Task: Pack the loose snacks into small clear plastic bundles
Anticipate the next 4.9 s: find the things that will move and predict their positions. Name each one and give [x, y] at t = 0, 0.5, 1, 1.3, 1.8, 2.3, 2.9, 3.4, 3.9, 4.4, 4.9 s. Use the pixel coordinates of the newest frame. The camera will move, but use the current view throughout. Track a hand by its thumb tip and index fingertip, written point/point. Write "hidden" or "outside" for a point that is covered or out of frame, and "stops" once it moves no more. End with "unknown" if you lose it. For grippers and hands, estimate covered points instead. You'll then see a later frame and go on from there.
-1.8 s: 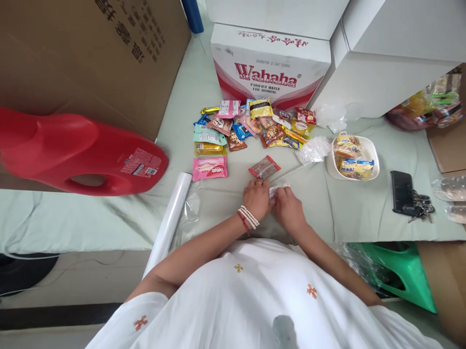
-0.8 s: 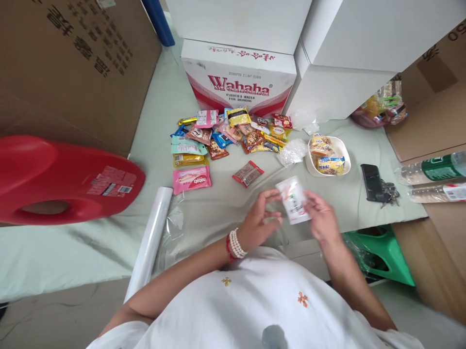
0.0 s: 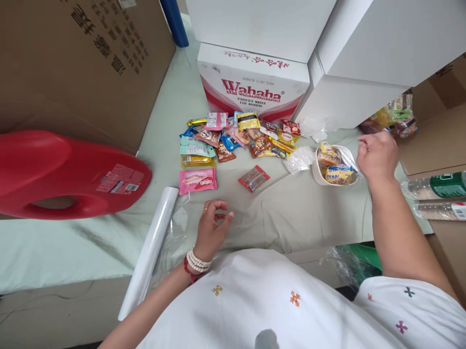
clear plastic film sheet: [297, 162] [288, 173] [279, 184] [260, 173] [263, 170] [250, 183] [254, 194] [251, 185] [273, 192] [262, 189] [256, 197]
left hand: [233, 212]/[229, 206] [247, 203]/[247, 208] [259, 193]/[257, 200] [256, 193]/[255, 200] [261, 175]/[261, 176] [231, 185]/[227, 184] [245, 185]/[244, 189] [210, 186]/[204, 192] [266, 186]/[263, 192] [248, 182]/[249, 191] [240, 173]/[238, 183]
right hand: [351, 147]/[346, 146] [293, 173]/[288, 174] [287, 187]/[284, 182] [269, 182]/[270, 182] [270, 176]/[276, 174] [265, 179]/[267, 178] [262, 187]/[264, 174] [284, 175]/[288, 176] [278, 176]/[282, 174] [278, 187]/[272, 188] [271, 191]/[272, 192]

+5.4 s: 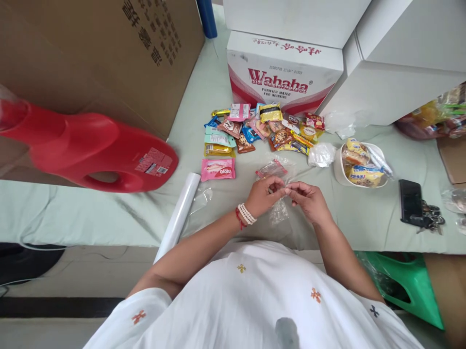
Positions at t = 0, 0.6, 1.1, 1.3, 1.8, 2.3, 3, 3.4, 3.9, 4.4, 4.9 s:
clear plastic film sheet: [281, 196] [284, 198] [283, 198] [284, 199] [283, 188] [285, 186] [282, 187] [286, 189] [284, 193] [278, 191] [271, 195]
left hand: [290, 188]/[285, 188] [287, 188]/[285, 190] [278, 185]/[273, 189] [280, 187]/[278, 191] [279, 188]/[280, 191] [278, 183]/[278, 187] [276, 184]/[272, 188] [263, 175]/[258, 183] [281, 189]/[275, 200] [249, 177]/[247, 190] [230, 171]/[231, 181]
right hand: [285, 191]/[284, 189] [284, 191]/[281, 192] [283, 189]/[283, 188] [279, 191]/[279, 191] [283, 187]/[283, 191] [288, 187]/[291, 194] [283, 187]/[282, 191] [295, 190]/[296, 192] [293, 188]/[296, 191] [303, 189]/[307, 192] [310, 193]/[313, 196]

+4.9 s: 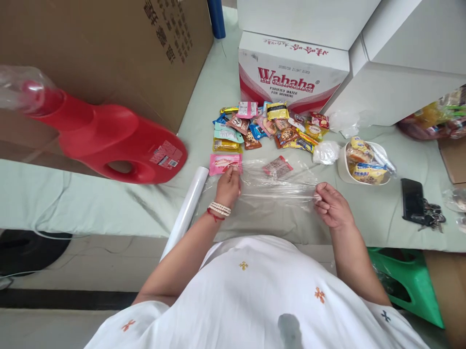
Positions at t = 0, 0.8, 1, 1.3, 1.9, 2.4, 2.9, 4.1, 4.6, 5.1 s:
clear plastic film sheet: [277, 189] [287, 204] [287, 206] [290, 203] [286, 200] [282, 196] [272, 199] [282, 206] [281, 205] [279, 198]
bunch of yellow snack sticks: [307, 142] [307, 142] [307, 142] [307, 142] [356, 118] [271, 208] [278, 204] [273, 206] [284, 209] [285, 204]
single yellow snack stick: [229, 111] [229, 111] [229, 111] [229, 111] [229, 111] [229, 111] [228, 112] [273, 201] [278, 194] [277, 193]
left hand: [237, 165]/[238, 175] [262, 210]/[263, 190] [267, 216]/[269, 191] [260, 212]/[262, 183] [261, 215]/[260, 182] [255, 211]/[253, 178] [252, 217]/[260, 217] [253, 232]/[258, 225] [257, 214]/[259, 209] [248, 182]/[249, 182]
right hand: [315, 187]/[318, 190] [322, 203]/[318, 202] [303, 183]/[302, 185] [315, 160]/[318, 161] [343, 135]/[349, 123] [275, 215]/[272, 192] [213, 95]/[228, 105] [277, 208]/[275, 195] [300, 234]/[296, 233] [309, 202]/[309, 208]

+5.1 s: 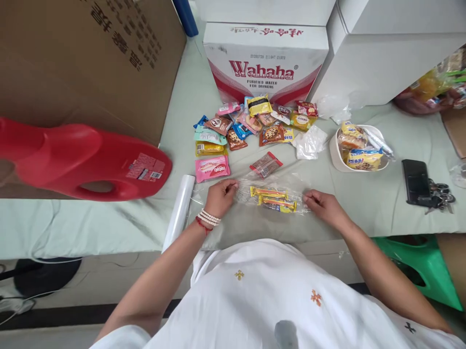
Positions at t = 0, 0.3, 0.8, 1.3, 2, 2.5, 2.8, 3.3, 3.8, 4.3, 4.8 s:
clear plastic film sheet: [271, 198] [275, 196] [261, 197] [265, 204] [277, 199] [265, 198] [266, 199] [279, 204] [415, 138] [373, 138] [404, 123]
bunch of yellow snack sticks: [277, 204] [276, 206] [267, 205] [265, 206] [279, 203] [266, 201] [266, 202] [280, 203] [415, 140] [373, 140] [405, 124]
single yellow snack stick: [268, 193] [268, 191] [264, 189] [268, 194] [275, 191] [269, 189] [270, 191] [279, 193] [408, 134] hidden hidden
white bowl of snacks: [359, 148] [359, 148] [359, 148] [359, 148] [359, 148] [359, 148] [359, 148] [359, 148] [359, 148] [359, 148] [377, 133]
left hand: [236, 185]/[238, 184] [240, 195]/[246, 188] [261, 203]/[267, 204] [246, 201]/[242, 198] [267, 198]/[271, 195] [260, 191]/[261, 180] [265, 194]/[263, 191] [285, 230]/[293, 213] [249, 212]/[248, 200] [240, 206]/[240, 201] [234, 211]/[236, 207]
right hand: [303, 198]/[304, 204] [298, 187]/[301, 174] [273, 203]/[265, 203] [274, 215]/[259, 210] [298, 199]/[300, 196] [275, 199]/[272, 202] [273, 201]/[270, 200] [285, 209]/[289, 200] [421, 136]/[420, 129] [388, 137]/[391, 132] [366, 153]/[363, 147]

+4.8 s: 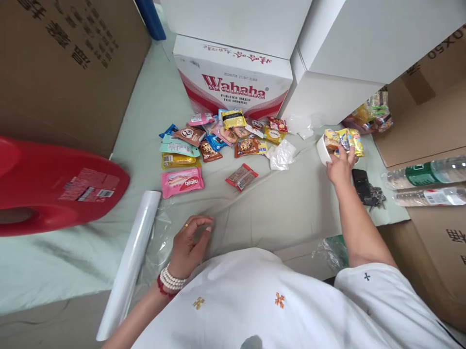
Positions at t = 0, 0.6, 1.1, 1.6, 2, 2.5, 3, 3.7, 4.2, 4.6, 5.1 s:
clear plastic film sheet: [351, 142] [355, 128] stops
bunch of yellow snack sticks: [352, 142] [356, 129] stops
white bowl of snacks: [333, 148] [340, 137] stops
clear plastic film sheet: [282, 154] [284, 153] [254, 191] [256, 188] [263, 191] [253, 189] [248, 191] [256, 198] [256, 211] [259, 213] [319, 216]
left hand: [209, 227]/[212, 223] [218, 218]/[221, 217] [252, 190]/[245, 193] [237, 204]/[231, 187] [236, 190]/[242, 186] [231, 212]/[242, 207] [211, 219]/[220, 214] [242, 185]/[244, 194] [227, 190]/[230, 198] [225, 192]/[234, 194] [223, 208]/[224, 203]
right hand: [327, 164]/[324, 158] [291, 153]/[292, 156] [266, 189]/[265, 187] [272, 180]/[272, 181] [290, 188]/[289, 184] [276, 190]/[278, 179] [253, 183]/[257, 189] [275, 187]/[272, 188] [271, 193]/[272, 191] [277, 193]/[276, 191] [336, 225]/[335, 220]

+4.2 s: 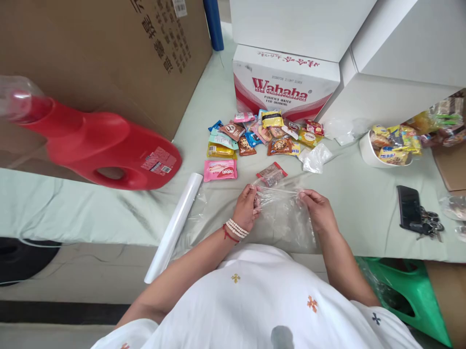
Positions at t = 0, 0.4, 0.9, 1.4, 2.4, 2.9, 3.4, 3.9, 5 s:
clear plastic film sheet: [282, 208] [285, 210] [349, 228] hidden hidden hidden hidden hidden hidden
roll of plastic wrap: [175, 228] [175, 228] [175, 228] [180, 213] [223, 205] [234, 218] [240, 207] [231, 210] [229, 212]
left hand: [259, 183]/[259, 192] [257, 184]/[263, 188] [255, 197]/[254, 194] [186, 218]/[173, 215] [222, 200]/[234, 199] [239, 205]/[237, 198] [253, 205]/[239, 199] [242, 204]/[231, 197] [244, 210]/[250, 209]
right hand: [299, 193]/[299, 193] [306, 194]/[304, 193] [369, 242]/[368, 238] unknown

